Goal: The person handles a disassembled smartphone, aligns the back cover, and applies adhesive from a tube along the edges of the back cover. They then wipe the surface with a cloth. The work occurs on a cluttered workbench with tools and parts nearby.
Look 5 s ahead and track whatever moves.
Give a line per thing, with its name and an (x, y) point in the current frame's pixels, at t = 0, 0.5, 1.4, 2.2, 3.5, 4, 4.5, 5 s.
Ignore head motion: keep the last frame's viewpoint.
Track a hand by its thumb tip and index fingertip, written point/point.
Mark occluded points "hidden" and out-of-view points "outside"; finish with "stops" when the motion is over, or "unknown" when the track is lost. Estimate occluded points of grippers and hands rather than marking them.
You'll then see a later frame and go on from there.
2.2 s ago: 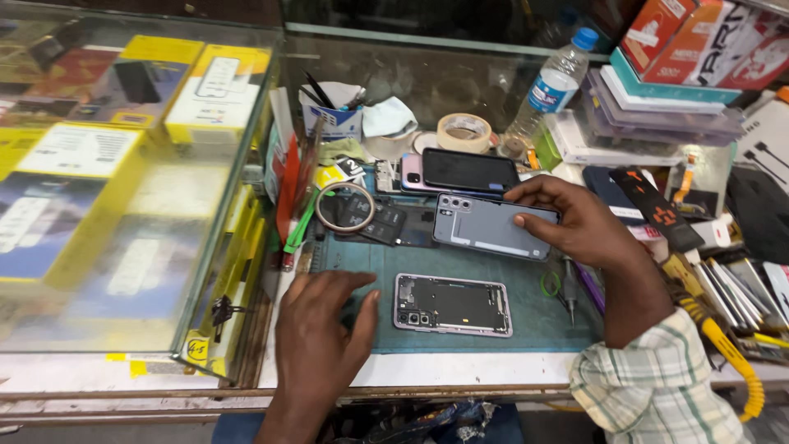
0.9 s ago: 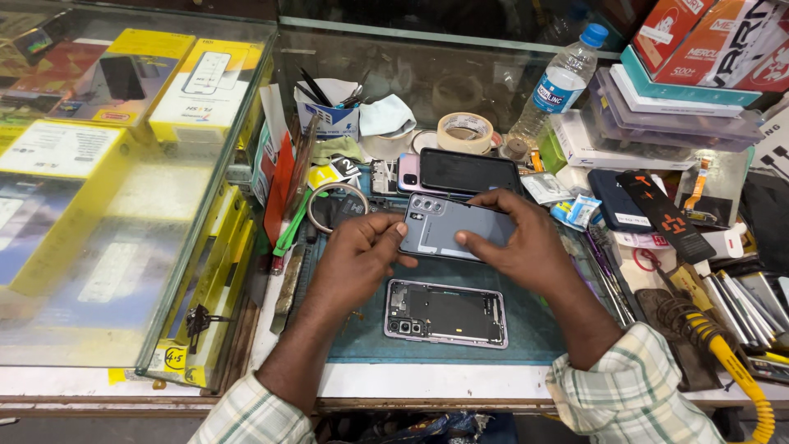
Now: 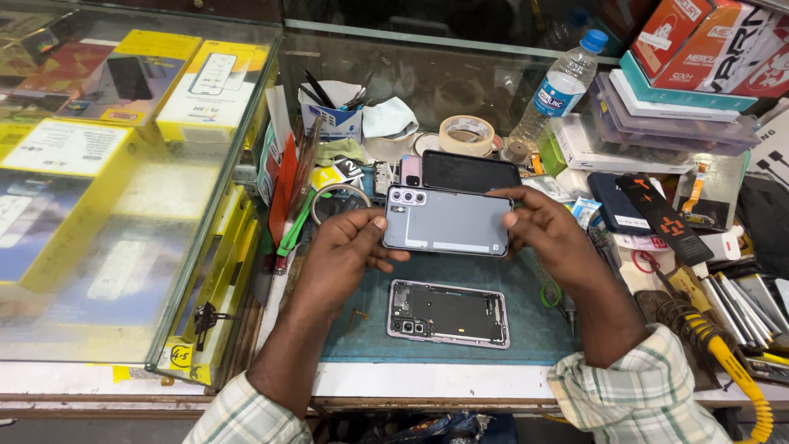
lavender phone back cover: (448, 222) (450, 223) (446, 226) (445, 227) (463, 233) (451, 308) (443, 310) (445, 311)
left hand: (383, 219)/(402, 219) (386, 231)/(387, 226) (383, 232)/(388, 232) (381, 231)/(385, 231) (377, 227)/(399, 207) (378, 276)/(380, 259) (381, 303)/(392, 275) (392, 317)/(397, 287)
right hand: (509, 218)/(496, 202) (495, 230)/(491, 202) (506, 220)/(485, 207) (520, 207)/(494, 208) (531, 244)/(490, 215) (503, 343)/(474, 295) (497, 348)/(466, 309) (498, 352)/(468, 313)

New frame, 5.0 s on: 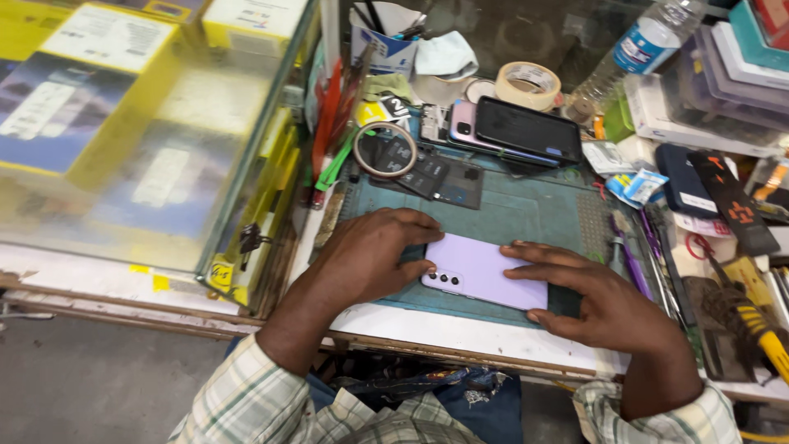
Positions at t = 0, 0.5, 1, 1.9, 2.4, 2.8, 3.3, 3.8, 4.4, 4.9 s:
lavender phone back cover: (485, 271) (494, 272) (495, 276) (495, 274) (497, 276) (506, 274) (504, 275) (506, 270) (518, 240) (522, 247)
left hand: (429, 269)/(437, 239) (462, 291)/(439, 254) (478, 286)/(460, 253) (488, 289)/(503, 269) (519, 313)/(507, 274) (525, 313)/(521, 256) (475, 317)/(495, 228) (455, 300)/(474, 228) (485, 221)/(454, 240) (486, 248)/(477, 245)
right hand: (533, 321)/(508, 276) (532, 308)/(520, 281) (541, 321)/(532, 283) (558, 309)/(547, 280) (560, 312)/(548, 280) (583, 305)/(572, 271) (550, 331)/(556, 257) (561, 317)/(563, 257) (579, 251)/(563, 264) (547, 260)/(555, 256)

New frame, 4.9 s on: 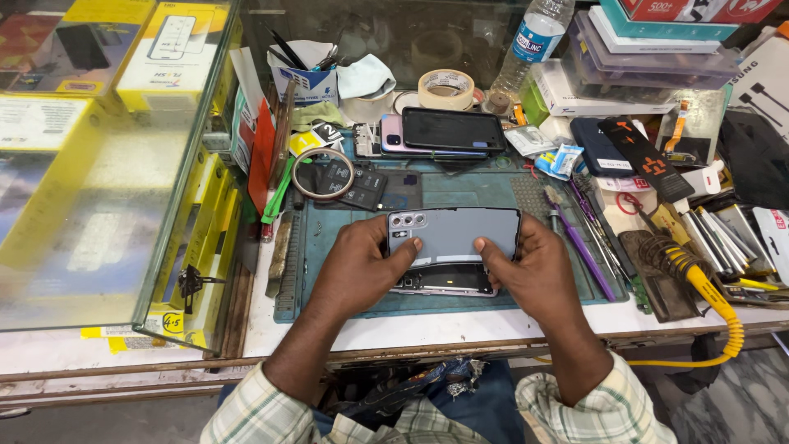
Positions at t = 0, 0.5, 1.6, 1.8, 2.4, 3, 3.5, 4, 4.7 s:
lavender phone back cover: (452, 236) (457, 233) (507, 185) (512, 179) (486, 195) (475, 201) (477, 196) (491, 194) (458, 202)
left hand: (417, 244)/(411, 243) (410, 240)/(412, 235) (378, 231)/(377, 193) (386, 277)/(372, 209) (391, 302)/(373, 236) stops
right hand: (479, 243)/(486, 237) (489, 241)/(490, 230) (551, 199)/(561, 169) (552, 194)/(570, 158) (526, 202)/(538, 167) (511, 206)/(520, 167) (512, 201)/(520, 169) (528, 193)/(536, 164) (499, 206)/(515, 171)

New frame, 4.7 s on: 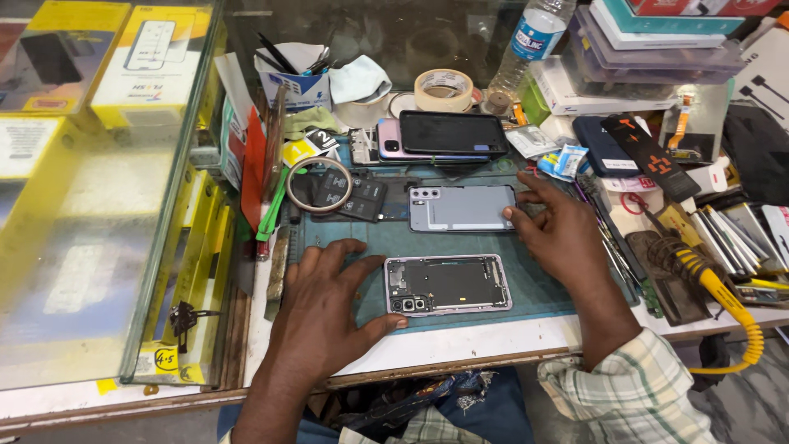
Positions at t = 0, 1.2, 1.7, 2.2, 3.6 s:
blue adhesive tube: (562, 163) (623, 137) (491, 132) (470, 140) (419, 157)
small white tube cap: hidden hidden (443, 159) (440, 179) hidden
left hand: (404, 329)/(380, 254) (358, 277)/(346, 259) (453, 178)/(405, 102) (482, 170)/(462, 127) (425, 171)/(422, 127)
right hand: (508, 214)/(524, 177) (634, 146)/(651, 128) (503, 136)/(510, 85) (483, 130)/(501, 117) (443, 152)/(430, 132)

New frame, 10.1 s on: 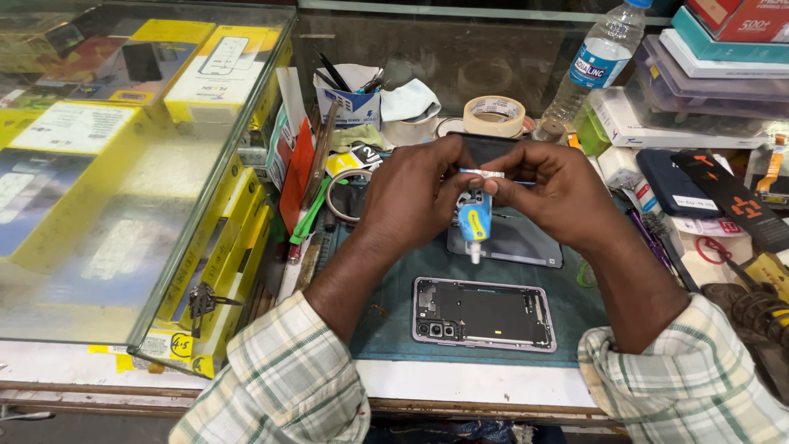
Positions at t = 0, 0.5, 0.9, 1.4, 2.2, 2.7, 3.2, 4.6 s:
blue adhesive tube: (475, 211) (477, 208) (482, 204) (475, 200) (474, 228) (470, 219) (467, 227) (504, 162)
small white tube cap: (475, 253) (466, 248) (476, 240) (465, 235) (452, 260) (442, 244) (435, 248) (466, 163)
left hand: (479, 178)/(464, 171) (482, 174)/(462, 180) (486, 166)/(464, 178) (480, 176)/(454, 177) (488, 187)/(463, 194) (492, 185)/(460, 189) (491, 201)/(465, 201) (466, 158)/(451, 169)
right hand: (490, 187)/(486, 172) (495, 183)/(492, 170) (501, 176)/(500, 166) (492, 180)/(483, 171) (483, 208)/(487, 208) (481, 204)/(492, 205) (477, 218)/(489, 212) (516, 168)/(520, 147)

